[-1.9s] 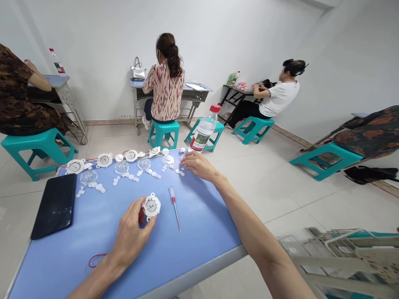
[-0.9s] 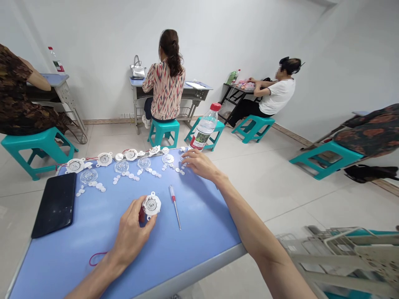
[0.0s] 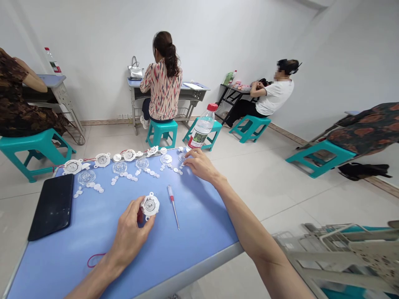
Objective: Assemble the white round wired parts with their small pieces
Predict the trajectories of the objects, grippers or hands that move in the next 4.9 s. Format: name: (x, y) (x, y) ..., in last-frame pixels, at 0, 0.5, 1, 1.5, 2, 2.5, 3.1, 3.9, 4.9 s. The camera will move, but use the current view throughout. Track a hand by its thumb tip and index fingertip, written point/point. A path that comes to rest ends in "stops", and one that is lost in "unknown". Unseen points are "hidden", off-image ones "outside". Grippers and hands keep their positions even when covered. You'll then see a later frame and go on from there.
white round part with red wire: (150, 205) (150, 205) (151, 205) (150, 205) (152, 207) (153, 208) (159, 210) (169, 216) (165, 213)
left hand: (151, 213)/(149, 200) (151, 213)/(149, 200) (151, 213)/(149, 200) (151, 212)/(149, 200) (153, 216)/(150, 200) (156, 218)/(153, 198) (157, 221)/(150, 198) (167, 216)/(164, 211) (162, 213)/(157, 215)
right hand: (186, 163)/(183, 166) (187, 162)/(183, 165) (186, 163)/(183, 166) (191, 159)/(187, 162) (176, 175)/(171, 170) (157, 204)/(152, 185) (160, 213)/(150, 198) (165, 210)/(162, 208) (162, 210)/(158, 210)

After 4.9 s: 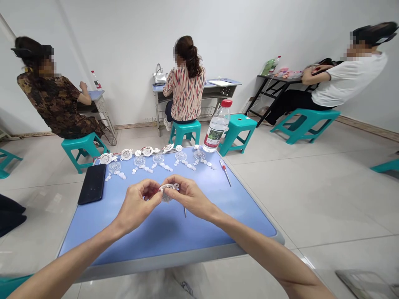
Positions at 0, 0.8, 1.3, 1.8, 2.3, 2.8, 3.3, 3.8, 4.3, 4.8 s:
white round part with red wire: (168, 193) (165, 193) (168, 192) (172, 184) (194, 149) (192, 140) (190, 141) (188, 144) stops
left hand: (165, 192)/(163, 194) (164, 189)/(161, 193) (167, 186)/(162, 189) (166, 178)/(164, 181) (151, 137)/(157, 139) (160, 130)/(167, 131) (164, 129)/(170, 129) (164, 131)/(169, 129) (165, 132)/(170, 130) (172, 133)/(170, 129)
right hand: (164, 188)/(163, 190) (166, 182)/(158, 187) (168, 184)/(161, 186) (169, 178)/(166, 176) (189, 149)/(183, 144) (187, 147)/(185, 137) (187, 146)/(186, 136) (185, 149)/(184, 140) (186, 150)/(185, 143) (185, 151)/(187, 146)

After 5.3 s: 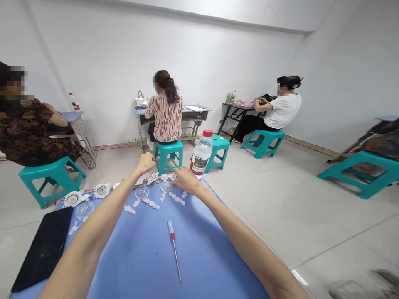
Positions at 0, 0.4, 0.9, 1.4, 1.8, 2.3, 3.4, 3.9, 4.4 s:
white round part with red wire: (174, 176) (175, 177) (173, 176) (174, 177) (175, 179) (176, 185) stops
right hand: (172, 182)/(174, 175) (173, 183)/(175, 175) (174, 179)/(176, 175) (174, 178)/(177, 176) (175, 177)/(177, 176) (173, 172)/(171, 170) (174, 230)/(175, 218) (172, 240)/(171, 237) (181, 240)/(180, 236)

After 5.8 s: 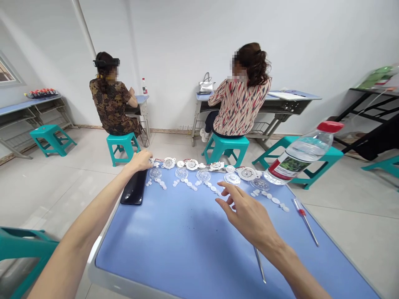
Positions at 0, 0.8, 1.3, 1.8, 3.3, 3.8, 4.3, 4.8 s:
white round part with red wire: (151, 161) (150, 161) (147, 156) (144, 152) (174, 196) (178, 215) (176, 219) (178, 222)
left hand: (152, 166)/(153, 159) (150, 166)/(153, 162) (149, 163)/(150, 157) (149, 158)/(147, 147) (160, 208)/(163, 187) (186, 234)/(174, 201) (181, 228)/(176, 212) (182, 229)/(180, 214)
right hand: (221, 197)/(218, 185) (185, 173)/(181, 171) (156, 157)/(152, 154) (144, 153)/(146, 149) (176, 189)/(174, 190) (180, 210)/(180, 209) (180, 218)/(180, 213) (177, 215)/(178, 216)

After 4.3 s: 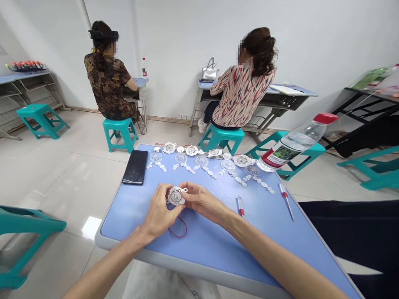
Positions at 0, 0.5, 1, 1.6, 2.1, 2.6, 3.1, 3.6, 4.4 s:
left hand: (180, 204)/(176, 190) (181, 204)/(180, 192) (181, 206)/(183, 196) (183, 204)/(182, 191) (183, 204)/(181, 191) (181, 202)/(179, 191) (182, 202)/(178, 188) (181, 201)/(177, 188) (175, 198)/(178, 187)

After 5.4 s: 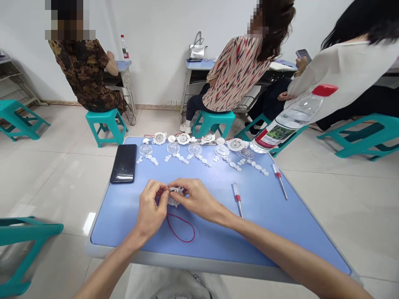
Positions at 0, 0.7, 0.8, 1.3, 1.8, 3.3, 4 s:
white round part with red wire: (175, 195) (175, 197) (175, 197) (176, 191) (175, 192) (169, 192) (168, 189)
left hand: (166, 191)/(170, 194) (165, 191)/(169, 196) (166, 191)/(170, 196) (174, 200)/(173, 186) (177, 201)/(174, 186) (174, 201)/(167, 186) (172, 196)/(165, 183)
right hand: (173, 192)/(164, 192) (173, 194)/(165, 194) (174, 194)/(165, 193) (173, 187)/(170, 188) (171, 188)/(172, 189) (149, 142)/(139, 146) (147, 142)/(142, 145)

